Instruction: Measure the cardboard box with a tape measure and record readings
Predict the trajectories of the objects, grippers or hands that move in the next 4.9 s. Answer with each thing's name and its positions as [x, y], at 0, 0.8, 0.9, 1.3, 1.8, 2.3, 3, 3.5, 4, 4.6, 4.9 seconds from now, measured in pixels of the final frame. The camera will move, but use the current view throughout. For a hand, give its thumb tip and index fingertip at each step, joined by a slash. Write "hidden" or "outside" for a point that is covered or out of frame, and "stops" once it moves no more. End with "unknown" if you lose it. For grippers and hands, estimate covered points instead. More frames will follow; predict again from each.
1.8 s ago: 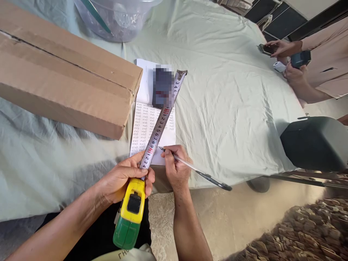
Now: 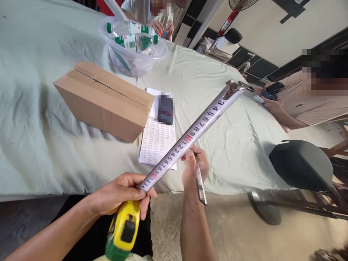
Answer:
yellow and green tape measure: [127, 223] [77, 232] [75, 234] [71, 255] outside [25, 247] outside outside [97, 212] [102, 213] [93, 225]
ballpoint pen: [200, 181] [145, 137] [144, 139] [145, 145] [145, 145] [154, 148] [155, 144] [160, 139] [173, 134] [174, 136] [146, 137]
cardboard box: [106, 101] [109, 110] [106, 112] [103, 119] [105, 119] [110, 117] [118, 121] [122, 114] [132, 104] [123, 103] [107, 101]
left hand: [148, 192]/[153, 195] [94, 195]/[100, 196] [94, 197]/[100, 197] [87, 214]/[96, 211] [89, 222]/[95, 215] [66, 198]/[78, 198] [14, 119]/[42, 124] [50, 152]/[64, 151] [111, 176]/[117, 174] [114, 177]/[117, 178] [108, 184]/[111, 186]
right hand: [189, 151]/[185, 147] [127, 138]/[146, 125] [126, 142]/[145, 128] [126, 149]/[143, 135] [125, 152]/[144, 136] [140, 146]/[153, 124] [139, 146]/[153, 127] [145, 137]/[158, 124] [163, 126]/[168, 120] [166, 126]/[164, 121] [128, 141]/[149, 123]

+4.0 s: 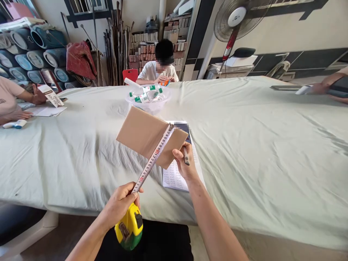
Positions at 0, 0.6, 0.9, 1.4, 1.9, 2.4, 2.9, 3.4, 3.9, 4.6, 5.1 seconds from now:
yellow and green tape measure: [130, 223] [134, 225] [127, 231] [165, 206] [166, 199] [168, 198] stops
ballpoint pen: [186, 156] [186, 157] [163, 160] [226, 184] [223, 200] [221, 197] [221, 196] [219, 196] [220, 197] stops
cardboard box: [151, 137] [145, 137] [135, 138] [136, 135] stops
left hand: [139, 193]/[143, 193] [141, 194]/[144, 196] [137, 199]/[139, 202] [174, 181]/[177, 176] [177, 182]/[183, 178] stops
right hand: [173, 150]/[180, 145] [174, 149]/[176, 146] [149, 164]/[164, 149] [212, 161]/[200, 159] [194, 180]/[193, 181] [193, 180]/[192, 181] [193, 179]/[192, 181] [192, 179]/[192, 182] [193, 180]/[193, 183] stops

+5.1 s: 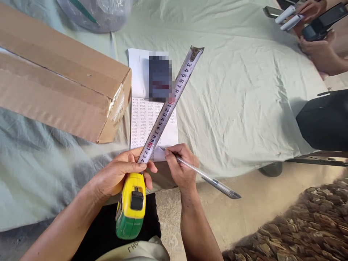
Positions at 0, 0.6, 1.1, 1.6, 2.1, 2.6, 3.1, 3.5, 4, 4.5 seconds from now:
yellow and green tape measure: [134, 198] [134, 198] [134, 198] [134, 200] outside outside outside outside outside outside
ballpoint pen: [200, 172] [200, 172] [200, 172] [210, 170] [208, 191] [130, 147] [116, 159] [119, 160] [123, 156] [140, 157]
cardboard box: [62, 76] [62, 76] [62, 76] [62, 76] [62, 76] [62, 76] [50, 106] [48, 117] [51, 103] [59, 123]
left hand: [149, 166]/[156, 154] [149, 165]/[156, 154] [149, 165]/[156, 152] [149, 168]/[155, 154] [119, 210]/[125, 205] [51, 224]/[59, 216] [46, 244]/[61, 230] [50, 255]/[61, 245] [56, 243]/[73, 231] outside
right hand: [169, 150]/[167, 154] [169, 150]/[169, 154] [170, 150]/[169, 154] [184, 146]/[180, 150] [206, 156]/[196, 149] [102, 159]/[142, 74] [96, 156]/[127, 89] [100, 154]/[116, 101] [101, 155]/[129, 88] [112, 158]/[130, 84]

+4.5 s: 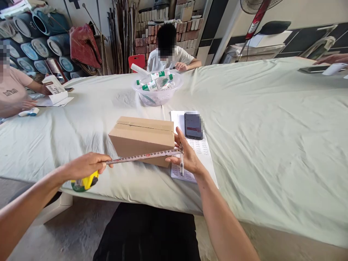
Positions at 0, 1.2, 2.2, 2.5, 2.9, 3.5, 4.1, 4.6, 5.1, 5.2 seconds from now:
yellow and green tape measure: [86, 181] [126, 208] [133, 219] [147, 212] [181, 210] [173, 201] stops
ballpoint pen: [182, 162] [190, 155] [170, 153] [198, 155] [238, 197] [233, 192] [230, 192] [231, 193] [234, 194] [233, 194]
cardboard box: [143, 141] [154, 134] [145, 127] stops
left hand: [107, 165]/[111, 170] [137, 180]/[140, 180] [142, 192]/[144, 194] [155, 185]/[158, 181] [192, 186]/[196, 180] [187, 184]/[193, 177] stops
right hand: [166, 159]/[178, 126] [176, 146]/[186, 122] [158, 155]/[179, 123] [193, 141]/[199, 125] [212, 170]/[207, 163] [206, 176]/[204, 178] [204, 175]/[202, 180] [205, 176]/[203, 181] stops

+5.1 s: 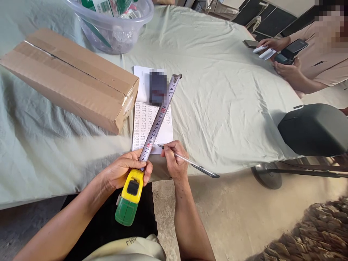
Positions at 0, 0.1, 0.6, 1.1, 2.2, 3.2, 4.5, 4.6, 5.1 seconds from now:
yellow and green tape measure: [133, 188] [132, 189] [132, 189] [132, 190] [132, 190] [72, 225] [60, 254] [61, 254] outside
ballpoint pen: [189, 161] [188, 161] [188, 161] [188, 161] [197, 162] [132, 127] [131, 130] [134, 126] [147, 134]
cardboard box: [72, 80] [72, 80] [72, 80] [72, 80] [72, 80] [80, 89] [77, 102] [82, 95] [85, 109]
left hand: [147, 164]/[156, 152] [148, 165]/[156, 153] [147, 165]/[156, 153] [147, 166]/[155, 153] [147, 166]/[155, 154] [78, 200]/[81, 202] [74, 203]/[84, 207] [77, 202]/[86, 206] [12, 179]/[19, 185]
right hand: [168, 148]/[165, 152] [167, 148]/[164, 152] [167, 148]/[164, 153] [167, 148]/[165, 153] [176, 146]/[172, 149] [106, 139]/[130, 107] [113, 137]/[128, 117] [113, 134]/[132, 115] [129, 130]/[142, 111]

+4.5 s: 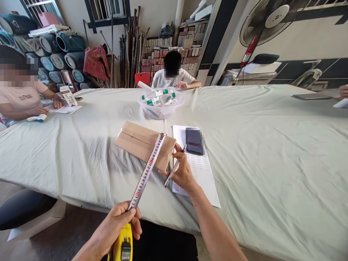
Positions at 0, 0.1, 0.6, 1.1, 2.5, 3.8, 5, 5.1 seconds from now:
yellow and green tape measure: [124, 242] [126, 241] [89, 195] [85, 154] [144, 224] [152, 226] [175, 212] [175, 213]
ballpoint pen: [175, 167] [177, 165] [187, 172] [186, 172] [203, 164] [232, 193] [240, 213] [240, 213]
cardboard box: [145, 146] [148, 143] [148, 149] [153, 154] [159, 137] [140, 138] stops
left hand: [137, 206]/[139, 217] [139, 205]/[141, 216] [118, 177]/[115, 184] [111, 150]/[115, 154] [154, 192]/[156, 198] [165, 194]/[171, 195] [190, 191]/[197, 192] [190, 191]/[197, 193]
right hand: [161, 170]/[173, 158] [162, 168]/[176, 157] [174, 166]/[183, 155] [172, 170]/[180, 158] [193, 154]/[191, 154] [222, 170]/[213, 165] [205, 195]/[206, 195] [205, 195]/[205, 195]

